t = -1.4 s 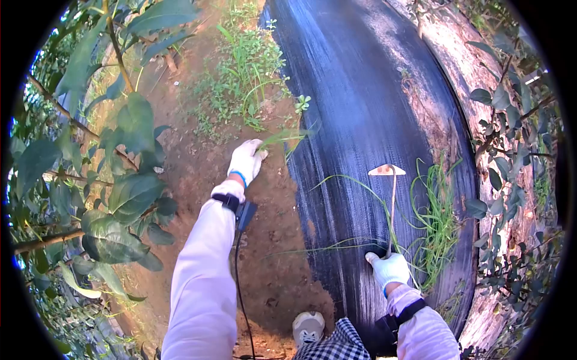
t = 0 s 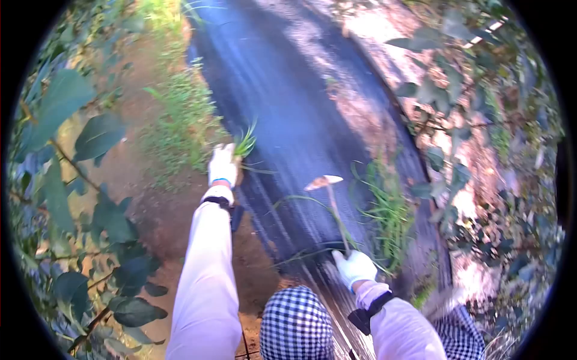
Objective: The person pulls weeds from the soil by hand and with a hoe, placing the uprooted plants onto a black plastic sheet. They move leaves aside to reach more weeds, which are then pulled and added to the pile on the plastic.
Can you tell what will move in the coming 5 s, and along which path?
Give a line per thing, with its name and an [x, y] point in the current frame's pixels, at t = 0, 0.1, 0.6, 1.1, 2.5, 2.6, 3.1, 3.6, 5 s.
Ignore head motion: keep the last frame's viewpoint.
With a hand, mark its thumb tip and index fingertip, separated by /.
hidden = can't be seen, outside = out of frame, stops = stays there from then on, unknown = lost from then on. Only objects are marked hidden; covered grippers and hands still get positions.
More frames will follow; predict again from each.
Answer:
small hand hoe: [334, 210] [336, 205] [361, 80] [254, 63] [302, 96] stops
handful of thin grass and weeds: [243, 145] [248, 150] [316, 131] hidden hidden hidden hidden hidden hidden
bunch of small leafy weeds: hidden hidden hidden hidden [158, 170] [158, 170] [157, 166] [142, 164] [175, 172]
left hand: [236, 158]/[232, 145] [234, 158]/[235, 148] [259, 157]/[253, 150] [209, 152]/[212, 153] [161, 183]/[153, 183] [167, 180]/[153, 178] [158, 169]/[150, 168] [146, 167]/[138, 166] [179, 172]/[175, 168]
right hand: [337, 252]/[346, 259] [347, 247]/[354, 256] [373, 124]/[384, 141] [264, 84]/[274, 104] [302, 125]/[312, 140] stops

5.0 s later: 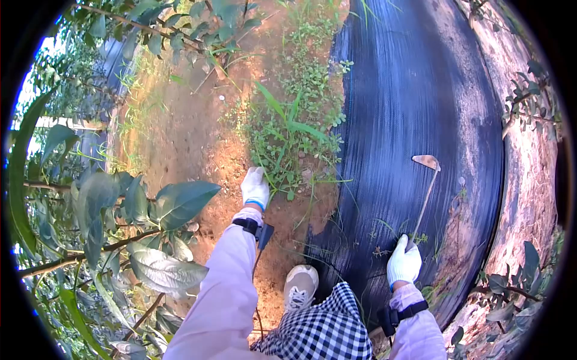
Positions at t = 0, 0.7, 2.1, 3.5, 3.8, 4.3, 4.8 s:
bunch of small leafy weeds: [261, 171] [248, 167] [250, 151] [446, 162] stops
clump of broad-bladed grass and weeds: [288, 128] [288, 128] [288, 128] [288, 128] [294, 127] [291, 129] [316, 122]
left hand: [266, 176]/[263, 169] [255, 168]/[247, 162] [258, 153]/[255, 142] [273, 160]/[273, 157] [300, 161]/[293, 152] [294, 184]/[290, 157] [301, 141]/[295, 130]
right hand: [405, 236]/[403, 246] [404, 236]/[403, 245] [426, 285]/[413, 279] [393, 248]/[406, 254] stops

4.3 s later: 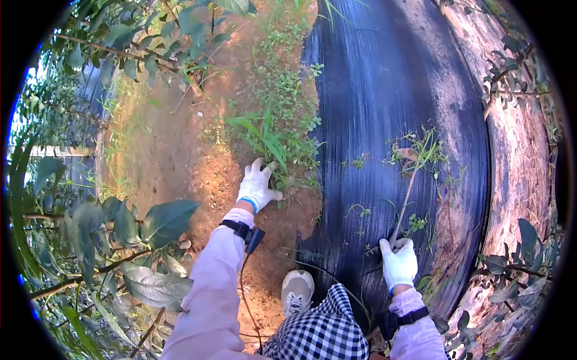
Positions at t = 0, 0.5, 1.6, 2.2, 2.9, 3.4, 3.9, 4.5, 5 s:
small hand hoe: [408, 193] [408, 195] [409, 192] [409, 193] [463, 176] [454, 147] [414, 152] stops
clump of broad-bladed grass and weeds: [266, 139] [286, 129] [309, 137] [330, 168] [312, 158] [379, 135] hidden hidden hidden
left hand: [277, 192]/[270, 166] [280, 149]/[273, 138] [305, 165]/[299, 143] [311, 183]/[309, 168] [307, 183]/[299, 177] [335, 162]/[326, 146] [229, 141]/[224, 137] [207, 129]/[203, 125] [213, 124]/[208, 122]
right hand: [384, 242]/[397, 247] [384, 244]/[399, 248] [384, 243]/[399, 248] [385, 242]/[398, 247] [428, 236]/[424, 237] [420, 208]/[416, 214] [381, 192]/[386, 207] stops

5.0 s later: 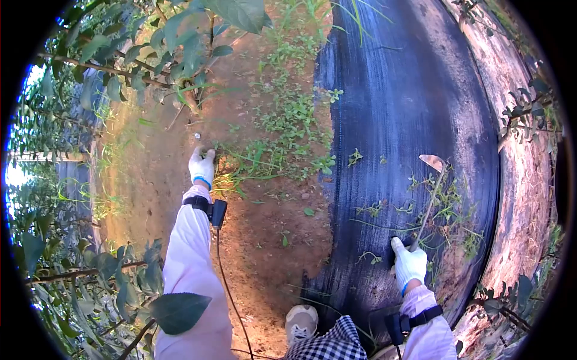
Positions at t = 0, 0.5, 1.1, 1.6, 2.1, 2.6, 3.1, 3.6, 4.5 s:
tuft of narrow grass: [251, 162] [251, 162] [251, 162] [251, 162] [250, 168] [242, 180] [467, 194] stops
handful of round-leaved weeds: hidden hidden hidden hidden hidden hidden hidden [266, 156] [251, 158]
left hand: [212, 148]/[206, 145] [233, 167]/[226, 156] [236, 146]/[227, 139] [216, 166]/[202, 153] [234, 160]/[225, 150] [231, 195]/[222, 179] [365, 182]/[357, 157] [216, 178]/[210, 172] [249, 160]/[246, 153]

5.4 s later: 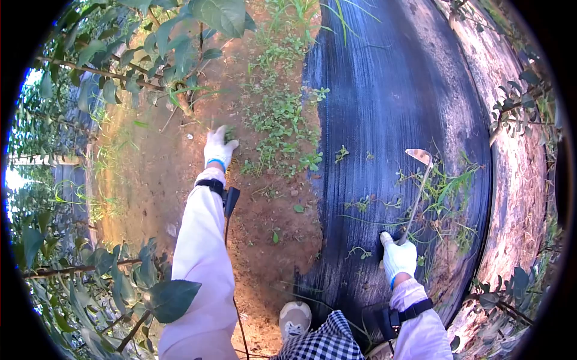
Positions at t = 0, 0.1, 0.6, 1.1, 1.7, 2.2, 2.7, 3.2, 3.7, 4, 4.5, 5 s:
handful of round-leaved weeds: [229, 137] [230, 136] [263, 171] [266, 143] [267, 152] [258, 154] [271, 139] [272, 158] [288, 150] [457, 178] stops
left hand: [234, 141]/[227, 129] [231, 137]/[228, 129] [263, 178]/[259, 165] [263, 147]/[261, 136] [272, 161]/[270, 151] [270, 156]/[265, 151] [278, 142]/[278, 134] [281, 169]/[277, 154] [297, 157]/[297, 150] [376, 173]/[362, 129] [307, 135]/[305, 126] [326, 146]/[321, 139]

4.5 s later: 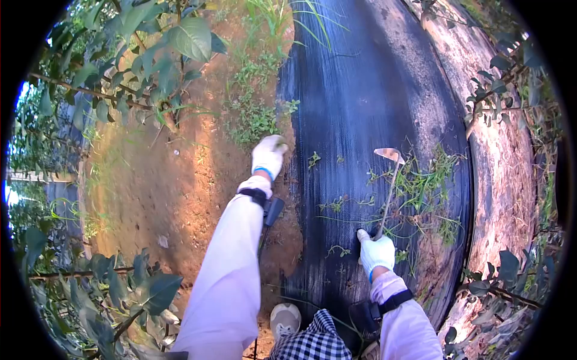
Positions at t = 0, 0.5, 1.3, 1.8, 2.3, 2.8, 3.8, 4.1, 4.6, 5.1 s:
small hand hoe: [391, 188] [389, 190] [428, 166] [401, 147] [393, 137] [391, 133] stops
left hand: [282, 145]/[280, 136] [299, 154]/[295, 148] [250, 169]/[235, 162] [177, 157]/[174, 150] [169, 148]/[167, 149] [214, 144]/[213, 140] [252, 126]/[246, 118] [258, 126]/[259, 118] [259, 128]/[259, 117] [262, 132]/[261, 124]
right hand: [362, 232]/[370, 244] [361, 231]/[369, 243] [410, 217]/[407, 228] [379, 184]/[384, 201] [370, 175]/[378, 192] stops

